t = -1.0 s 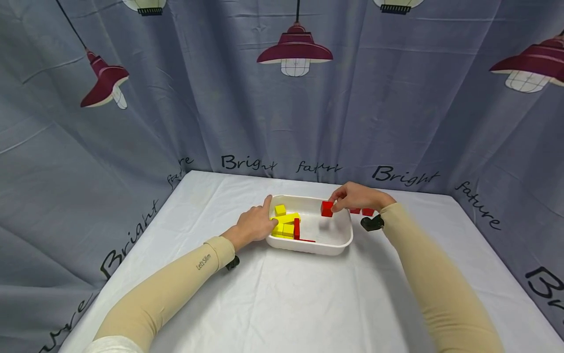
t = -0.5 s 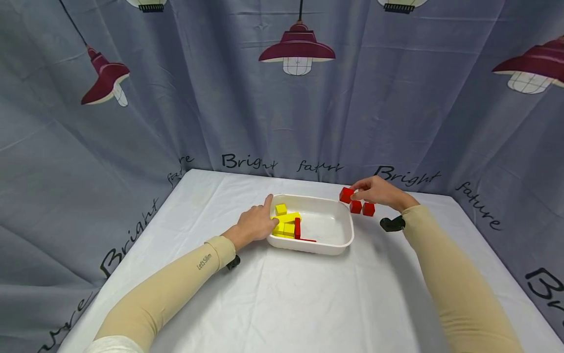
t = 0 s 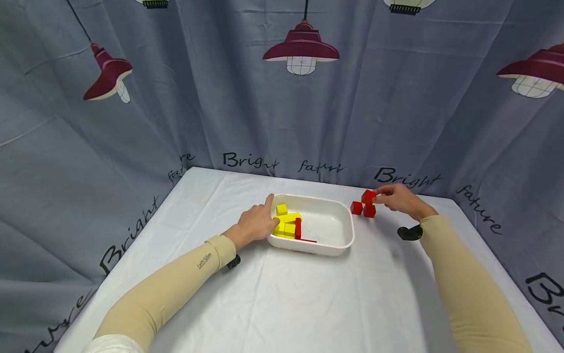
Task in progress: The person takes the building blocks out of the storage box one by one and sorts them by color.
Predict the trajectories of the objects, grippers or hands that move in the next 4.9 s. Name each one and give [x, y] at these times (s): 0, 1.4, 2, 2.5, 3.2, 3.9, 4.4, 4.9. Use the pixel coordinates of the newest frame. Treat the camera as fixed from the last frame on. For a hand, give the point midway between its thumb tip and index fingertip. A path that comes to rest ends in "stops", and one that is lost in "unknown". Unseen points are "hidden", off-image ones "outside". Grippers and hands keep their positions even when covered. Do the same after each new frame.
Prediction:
red cube block: [368, 197] [386, 213] stops
right hand: [380, 196] [397, 213] [397, 211] [393, 204] [369, 204] [348, 209] [338, 217] [328, 226]

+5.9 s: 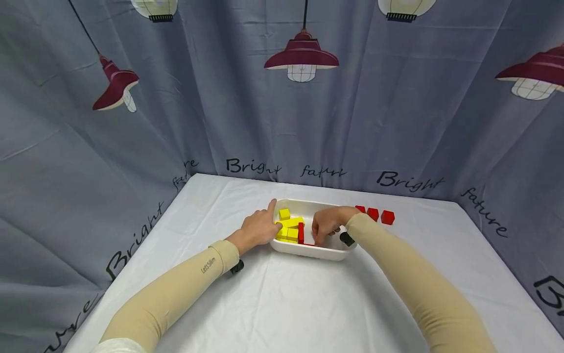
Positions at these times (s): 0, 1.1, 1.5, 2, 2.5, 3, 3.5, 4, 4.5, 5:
red rectangular block: [310, 245] [312, 241] [311, 238] [311, 238] [311, 238] [313, 236] [324, 226] [337, 217] [353, 212] [366, 213]
right hand: [325, 245] [325, 239] [324, 233] [321, 234] [321, 236] [325, 233] [336, 223] [351, 216] [368, 212] [378, 214]

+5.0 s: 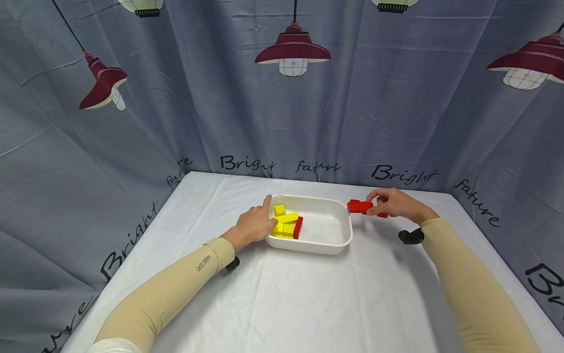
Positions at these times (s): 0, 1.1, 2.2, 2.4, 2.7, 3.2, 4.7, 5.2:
red rectangular block: [360, 207] [362, 218] stops
right hand: [373, 208] [376, 220] [377, 220] [377, 218] [374, 215] [359, 210] [328, 211] [319, 214]

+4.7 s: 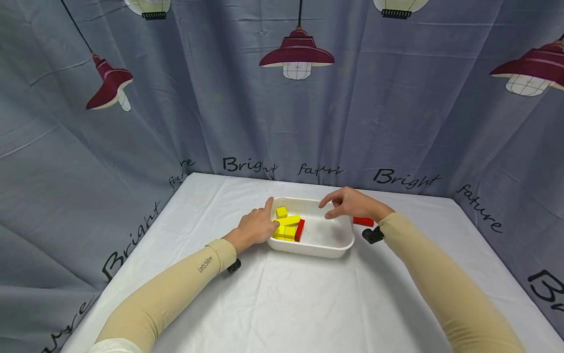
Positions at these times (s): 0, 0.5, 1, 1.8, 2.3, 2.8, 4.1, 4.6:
red rectangular block: [300, 230] [300, 230] [300, 230] [299, 230] [301, 231] [305, 225] [345, 214] [364, 216]
right hand: [330, 213] [321, 216] [314, 219] [309, 224] [311, 225] [317, 220] [357, 210] [378, 213]

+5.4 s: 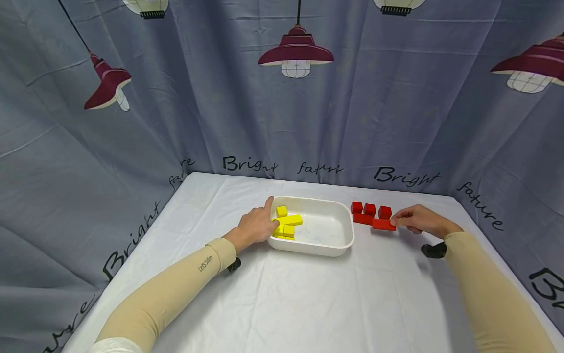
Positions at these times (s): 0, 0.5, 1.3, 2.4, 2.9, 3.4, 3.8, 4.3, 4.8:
right hand: [398, 224] [402, 228] [401, 229] [402, 219] [390, 209] [369, 204] [355, 206] [334, 212] [321, 214]

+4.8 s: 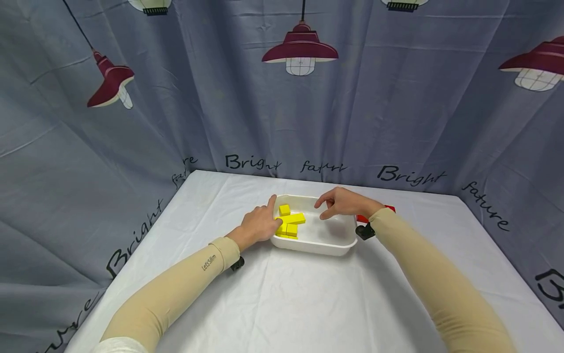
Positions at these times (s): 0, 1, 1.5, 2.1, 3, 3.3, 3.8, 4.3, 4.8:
long yellow block: [293, 219] [293, 219] [293, 219] [293, 220] [300, 218] [305, 217] [317, 216] [335, 214] [353, 216]
right hand: [325, 213] [310, 217] [309, 218] [310, 220] [320, 216] [323, 214] [338, 212] [356, 211] [376, 215]

